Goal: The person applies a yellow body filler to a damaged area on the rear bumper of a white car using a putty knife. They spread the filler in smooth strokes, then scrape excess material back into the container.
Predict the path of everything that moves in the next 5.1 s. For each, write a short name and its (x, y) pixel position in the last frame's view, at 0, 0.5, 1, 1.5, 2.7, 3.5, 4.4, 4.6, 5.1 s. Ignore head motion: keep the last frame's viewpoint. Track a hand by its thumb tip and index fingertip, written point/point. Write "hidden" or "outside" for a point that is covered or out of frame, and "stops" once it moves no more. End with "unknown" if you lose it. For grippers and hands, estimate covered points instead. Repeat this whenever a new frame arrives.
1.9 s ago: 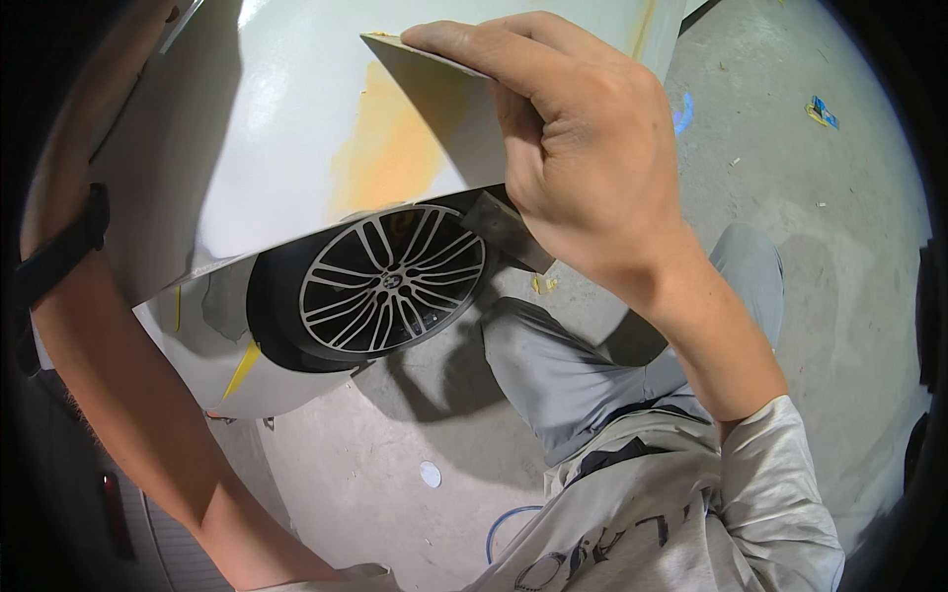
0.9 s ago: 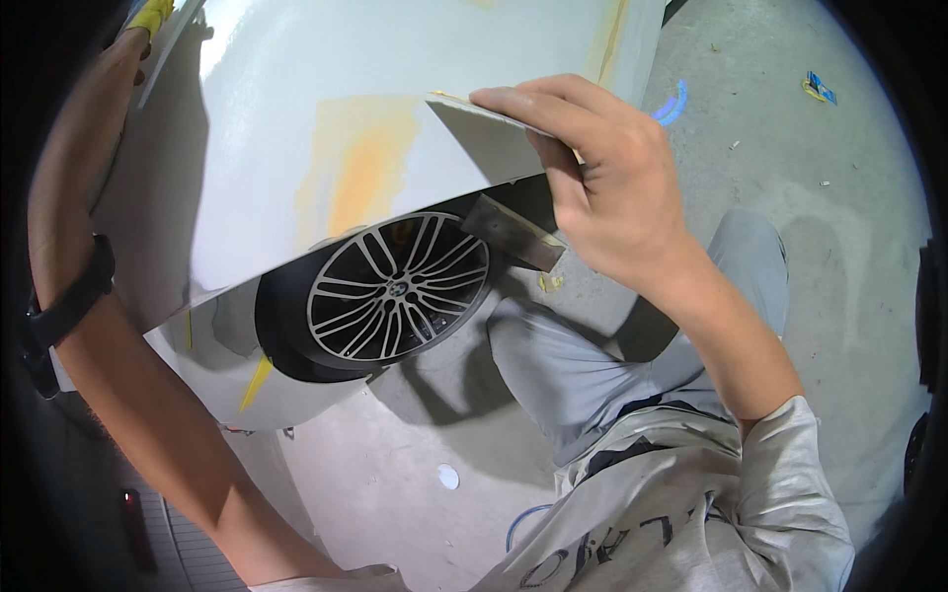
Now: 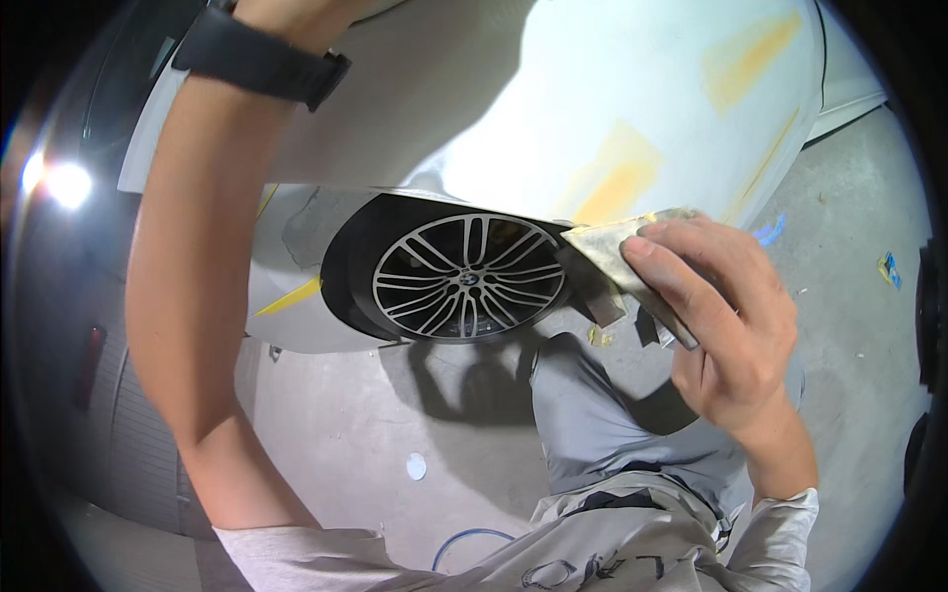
filler-stained putty scraper: (630, 266) (559, 361) (429, 407) (469, 330) (459, 280) (482, 300) (481, 236) (476, 212) (474, 261)
white car door: (548, 104) (519, 78) (577, 3) (450, 114) (459, 124) (480, 112) (481, 112) (478, 109) (472, 109)
right hand: (689, 285)/(646, 235) (616, 376)/(557, 309) (459, 458)/(428, 379) (440, 384)/(380, 316) (409, 316)/(392, 269) (416, 340)/(406, 295) (422, 280)/(411, 218) (421, 248)/(411, 191) (420, 291)/(407, 233)

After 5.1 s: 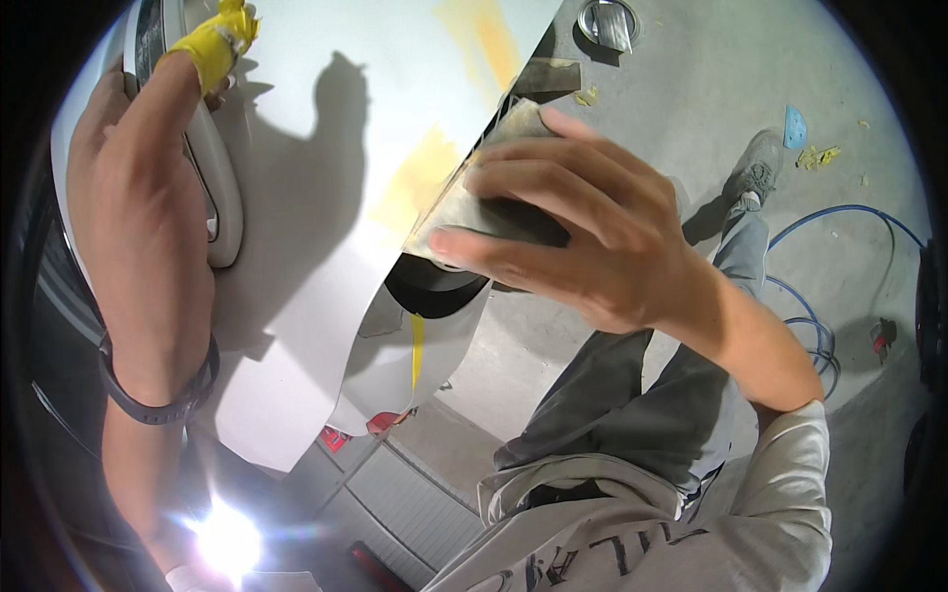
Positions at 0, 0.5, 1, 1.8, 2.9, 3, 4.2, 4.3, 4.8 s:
filler-stained putty scraper: (486, 200) (445, 204) (436, 183) (427, 178) (586, 220) (598, 207) (714, 68) (719, 74) (593, 151)
rectangular steel scraper blade: (609, 27) (609, 27) (609, 27) (609, 27) (609, 27) (609, 27) (602, 33) (601, 32) (589, 81)
white car door: (326, 133) (328, 138) (328, 131) (328, 129) (290, 43) (285, 44) (331, 36) stops
left hand: (172, 109)/(179, 59) (149, 124)/(162, 79) (180, 100)/(196, 64) (147, 119)/(170, 82) (212, 158)/(174, 138) (213, 158)/(177, 142) (606, 46)/(593, 39) (597, 41)/(588, 37) (581, 111)/(594, 94)
right hand: (487, 260)/(431, 250) (460, 252)/(421, 248) (452, 251)/(397, 240) (446, 242)/(395, 230) (613, 237)/(568, 217) (632, 223)/(586, 203) (723, 78)/(714, 61) (726, 84)/(717, 64) (607, 176)/(576, 175)

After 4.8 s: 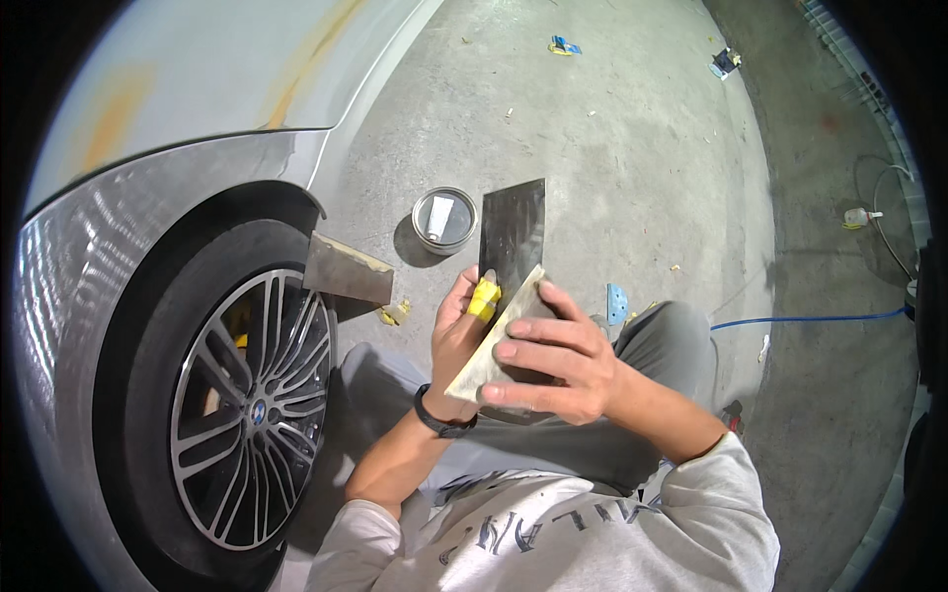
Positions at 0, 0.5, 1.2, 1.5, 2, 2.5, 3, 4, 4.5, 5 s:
filler-stained putty scraper: (508, 343) (555, 314) (548, 282) (499, 356) (574, 224) (586, 132) (550, 142) (600, 197) (511, 205) (502, 237)
rectangular steel scraper blade: (512, 237) (465, 343) (462, 346) (444, 302) (521, 196) (537, 116) (565, 172) (571, 196) (489, 221) (472, 219)
left hand: (476, 290)/(496, 265) (433, 362)/(445, 325) (424, 366)/(427, 322) (417, 321)/(422, 281) (487, 221)/(485, 192) (513, 143)/(491, 122) (540, 220)/(520, 186) (568, 242)/(553, 152) (492, 275)/(451, 158) (470, 284)/(435, 160)
right hand: (523, 381)/(483, 383) (570, 362)/(526, 350) (547, 301)/(576, 232) (499, 361)/(510, 299) (594, 257)/(573, 235) (595, 130)/(590, 128) (549, 135)/(546, 133) (578, 195)/(595, 177) (512, 220)/(534, 184) (505, 247)/(512, 202)

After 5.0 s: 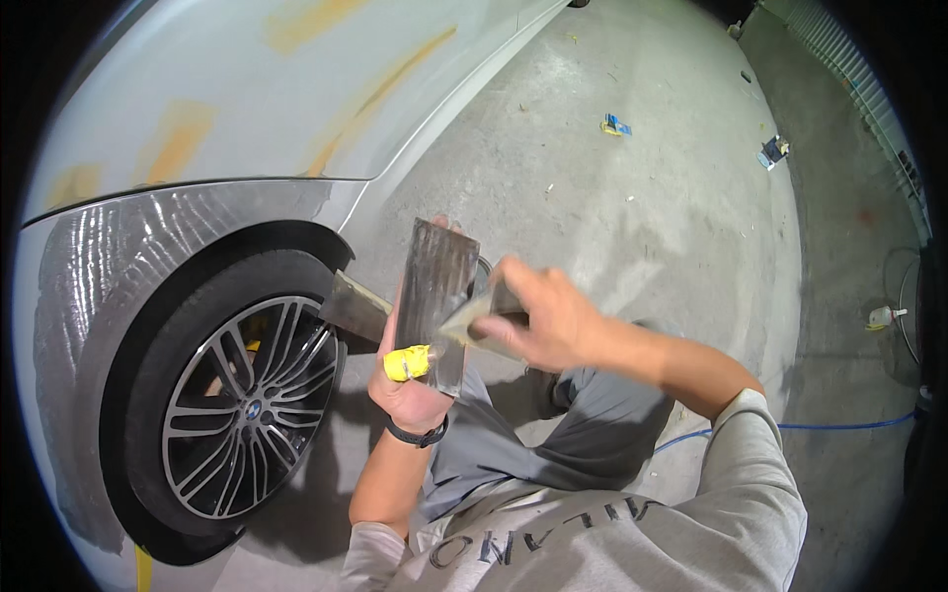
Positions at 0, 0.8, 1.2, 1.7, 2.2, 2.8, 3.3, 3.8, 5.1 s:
filler-stained putty scraper: (483, 315) (481, 301) (468, 346) (513, 240) (539, 208) (478, 314) (460, 308) (483, 290) (545, 254)
rectangular steel scraper blade: (436, 300) (445, 276) (421, 279) (430, 287) (458, 321) (424, 296) (390, 299) (400, 299) (471, 320)
left hand: (421, 354)/(429, 239) (409, 303)/(428, 215) (390, 315)/(397, 231) (410, 327)/(359, 230) (452, 334)/(442, 272) (414, 291)/(421, 271) (401, 288)/(366, 282) (394, 280)/(381, 271) (458, 311)/(447, 278)
right hand: (485, 325)/(499, 285) (472, 325)/(489, 284) (464, 346)/(476, 308) (496, 269)/(514, 247) (550, 195)/(532, 191) (466, 307)/(474, 264) (477, 335)/(458, 295) (493, 294)/(500, 308) (540, 243)/(521, 244)

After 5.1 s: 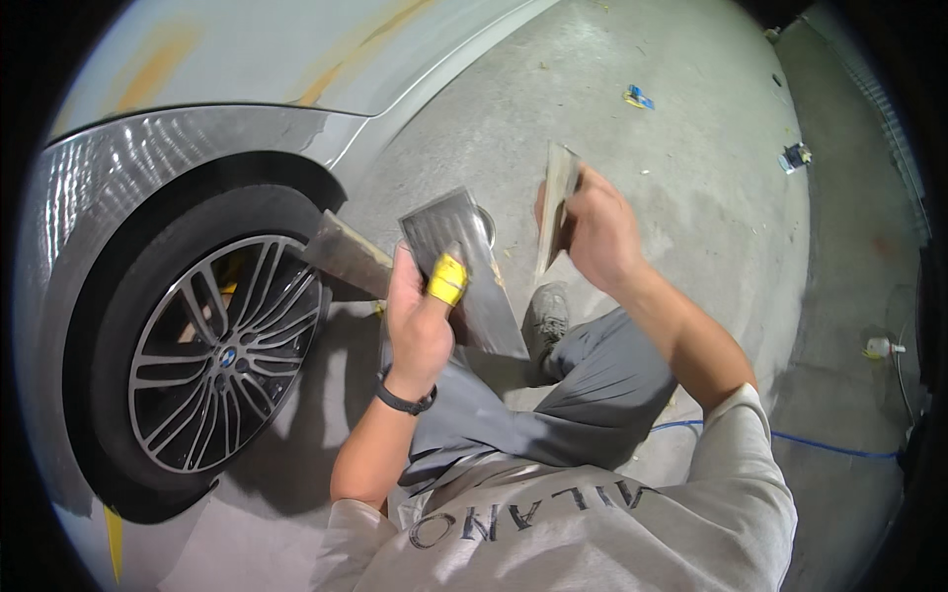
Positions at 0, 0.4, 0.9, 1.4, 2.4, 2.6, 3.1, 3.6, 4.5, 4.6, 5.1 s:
filler-stained putty scraper: (557, 207) (559, 226) (522, 229) (489, 253) (571, 289) (558, 278) (510, 246) (503, 249) (502, 254) (504, 253) (509, 251)
rectangular steel scraper blade: (465, 272) (459, 261) (444, 224) (440, 233) (462, 210) (462, 208) (460, 210) (460, 208) (463, 212) (463, 211) (481, 232)
white hardener tube: (461, 227) (461, 227) (461, 227) (461, 227) (559, 253) (552, 244) (562, 235) stops
left hand: (451, 260)/(443, 222) (451, 253)/(434, 219) (424, 219)/(421, 186) (414, 213)/(409, 188) (480, 266)/(465, 231) (478, 267)/(468, 227) (473, 266)/(467, 233) (473, 266)/(469, 226) (478, 273)/(471, 233) (477, 273)/(470, 232) (480, 238)/(484, 220)
right hand: (553, 194)/(530, 193) (529, 238)/(568, 208) (509, 248)/(548, 214) (520, 252)/(500, 243) (558, 270)/(571, 262) (546, 247)/(553, 269) (506, 233)/(510, 248) (502, 238)/(507, 245) (492, 239)/(499, 243) (496, 239)/(504, 243) (532, 266)/(500, 260)

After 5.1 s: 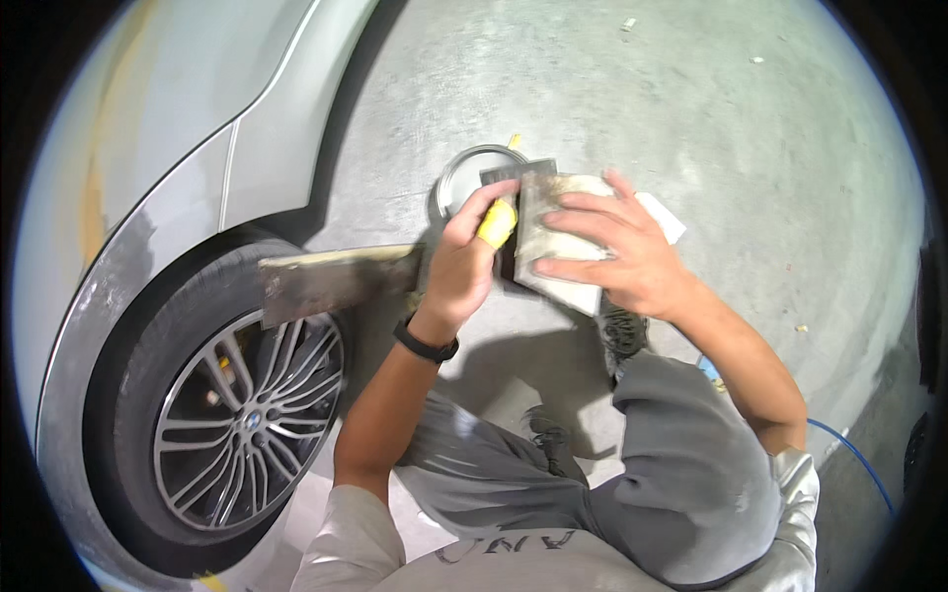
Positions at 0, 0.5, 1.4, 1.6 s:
filler-stained putty scraper: (563, 240) (586, 226) (611, 217) (599, 211)
rectangular steel scraper blade: (511, 207) (589, 267) (626, 254) (606, 249)
left hand: (509, 223)/(515, 181) (567, 260)/(548, 215) (556, 267)/(512, 175) (561, 265)/(513, 177)
right hand: (605, 258)/(545, 266) (584, 233)/(580, 215) (595, 202)/(623, 207) (582, 199)/(617, 198)

